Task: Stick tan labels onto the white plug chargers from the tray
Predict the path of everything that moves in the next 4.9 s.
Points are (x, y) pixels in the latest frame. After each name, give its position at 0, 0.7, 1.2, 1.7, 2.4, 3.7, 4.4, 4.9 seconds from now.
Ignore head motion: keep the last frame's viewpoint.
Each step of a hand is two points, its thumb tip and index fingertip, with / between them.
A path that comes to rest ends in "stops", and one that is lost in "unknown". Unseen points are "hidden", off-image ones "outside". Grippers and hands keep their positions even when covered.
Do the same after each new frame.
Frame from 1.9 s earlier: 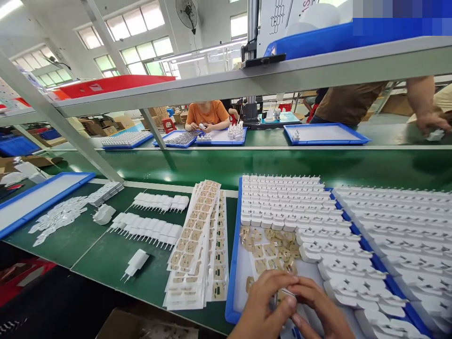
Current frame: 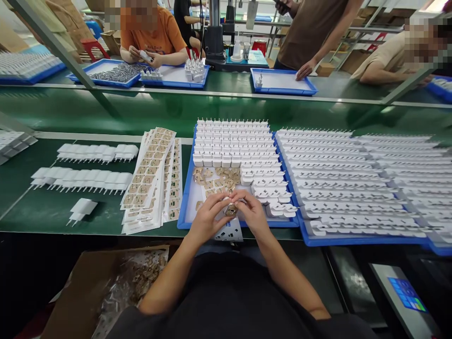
white plug charger: (230, 208) (222, 200) (120, 201) (87, 204) (21, 205) hidden hidden hidden
partly used label sheet: (228, 228) (228, 228) (228, 228) (228, 228) (219, 222) (223, 221) (217, 202) (217, 202)
tan label: (230, 211) (225, 209) (224, 180) hidden hidden hidden hidden hidden
tan label: hidden hidden hidden hidden hidden hidden (250, 241) (230, 249)
left hand: (232, 215)/(234, 200) (221, 208)/(223, 191) (131, 203)/(121, 192) (96, 207)/(81, 192) (43, 195)/(16, 198) (227, 239)/(226, 209) (261, 204)/(263, 195) (228, 220)/(227, 200)
right hand: (235, 201)/(233, 204) (232, 204)/(230, 205) (230, 189)/(228, 181) (238, 208)/(235, 200) (235, 218)/(231, 214) (227, 219)/(225, 221) (259, 243)/(256, 244) (238, 245)/(237, 246)

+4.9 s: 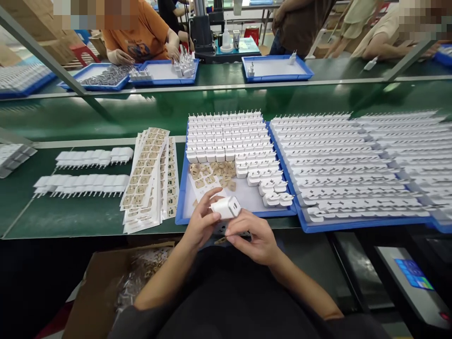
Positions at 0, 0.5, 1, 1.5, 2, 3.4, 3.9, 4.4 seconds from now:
white plug charger: (226, 208) (218, 211) (222, 215) (220, 215) (218, 214) (219, 224) (203, 222) (158, 210)
tan label: (222, 240) (222, 243) (227, 216) (225, 216) (222, 214) (222, 225) (209, 221) (225, 171)
left hand: (220, 212)/(221, 193) (220, 220)/(218, 200) (225, 226)/(224, 206) (226, 226)/(224, 206) (225, 226)/(222, 206) (224, 234)/(219, 215) (214, 229)/(209, 210) (163, 214)/(157, 201)
right hand: (230, 235)/(228, 237) (228, 233)/(227, 232) (233, 209)/(234, 208) (232, 211)/(232, 209) (229, 208)/(229, 204) (226, 215)/(222, 211) (216, 209)/(212, 208) (229, 177)/(228, 170)

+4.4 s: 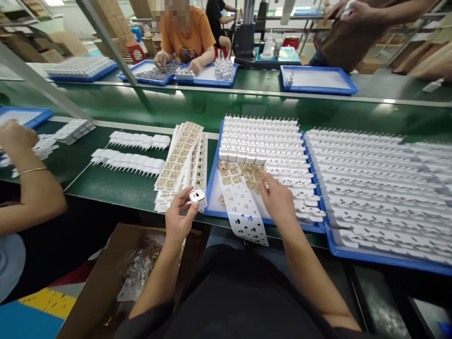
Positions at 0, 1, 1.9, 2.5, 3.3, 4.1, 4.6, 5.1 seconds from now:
white plug charger: (198, 198) (107, 184) stops
partly used label sheet: (242, 207) (240, 207) (250, 226) (250, 219) (258, 225) stops
tan label: hidden hidden hidden (253, 228) (268, 221) (273, 220) (267, 211) (266, 211)
left hand: (197, 202)/(192, 189) (210, 198)/(212, 187) (245, 231)/(245, 206) (271, 186)/(270, 171) (259, 204)/(256, 195) (264, 218)/(260, 198) (264, 221)/(262, 202) (265, 221)/(263, 203)
right hand: (264, 182)/(262, 174) (256, 240)/(245, 235) (250, 214)/(247, 216) (259, 223)/(258, 226) (276, 217)/(275, 217) (280, 214)/(279, 214) (275, 205)/(274, 205) (274, 206)/(273, 205)

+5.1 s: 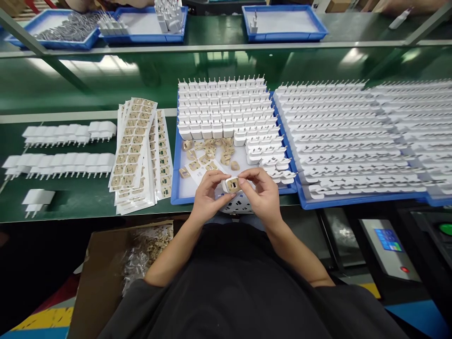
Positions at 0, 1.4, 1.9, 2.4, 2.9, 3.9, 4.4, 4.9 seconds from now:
white plug charger: (230, 186) (230, 185) (228, 183) (226, 185) (216, 177) (215, 178) (197, 180) (82, 185)
partly used label sheet: (234, 202) (234, 202) (234, 202) (234, 202) (234, 202) (234, 202) (234, 202) (221, 190)
tan label: (233, 186) (230, 189) (231, 184) (231, 184) (232, 195) hidden hidden hidden
left hand: (236, 195)/(231, 177) (234, 194)/(228, 185) (232, 190)/(226, 182) (232, 192)/(227, 179) (223, 185)/(218, 171) (219, 186)/(217, 170) (199, 187)/(205, 171) (87, 188)/(83, 178)
right hand: (241, 178)/(240, 178) (234, 182)/(236, 180) (234, 178)/(234, 177) (232, 172)/(231, 176) (233, 177)/(231, 180) outside (236, 190)/(231, 189) (233, 194)/(227, 192)

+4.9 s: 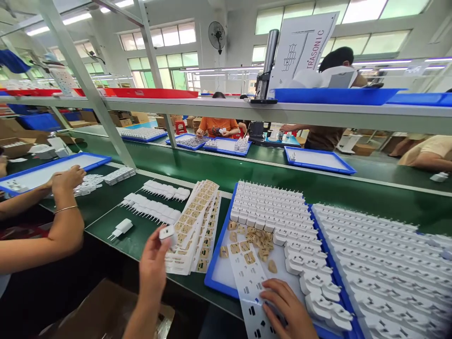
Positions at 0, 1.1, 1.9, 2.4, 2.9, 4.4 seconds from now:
white plug charger: (168, 235) (130, 235) (130, 235) (130, 235) (130, 235) hidden
partly used label sheet: (254, 292) (251, 289) (263, 310) (262, 308) (255, 302) (254, 271)
left hand: (169, 238)/(165, 228) (189, 243)/(190, 235) (251, 285)/(255, 272) (250, 283)/(256, 271) (240, 271)/(248, 261) (272, 294)/(264, 273)
right hand: (267, 305)/(260, 299) (268, 319)/(261, 313) (262, 281)/(258, 274) (261, 280)/(259, 279) (274, 297)/(271, 299) (281, 297)/(280, 297)

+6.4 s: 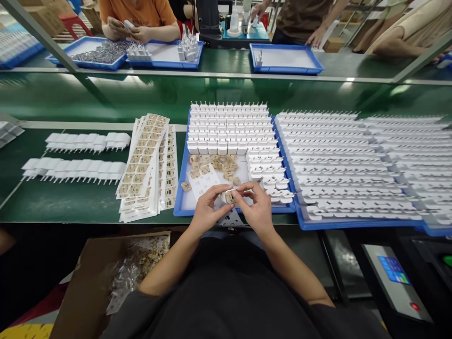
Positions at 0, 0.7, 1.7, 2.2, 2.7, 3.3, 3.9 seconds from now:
white plug charger: (228, 197) (229, 196) (225, 197) (218, 190) (209, 195) (107, 188) (61, 203)
partly used label sheet: (213, 191) (213, 191) (213, 191) (213, 191) (213, 191) (204, 211) (207, 202)
tan label: (230, 197) (229, 196) (226, 198) (242, 167) hidden hidden hidden
left hand: (233, 205)/(231, 188) (232, 205)/(226, 190) (231, 204)/(225, 191) (221, 195)/(218, 183) (201, 187)/(214, 181) (104, 189)/(106, 178) (132, 185)/(128, 179)
right hand: (234, 192)/(237, 192) (232, 198)/(231, 189) (232, 189)/(229, 188) (242, 174)/(238, 169) (223, 191)/(216, 192) (212, 204)/(209, 202) (213, 209)/(209, 209)

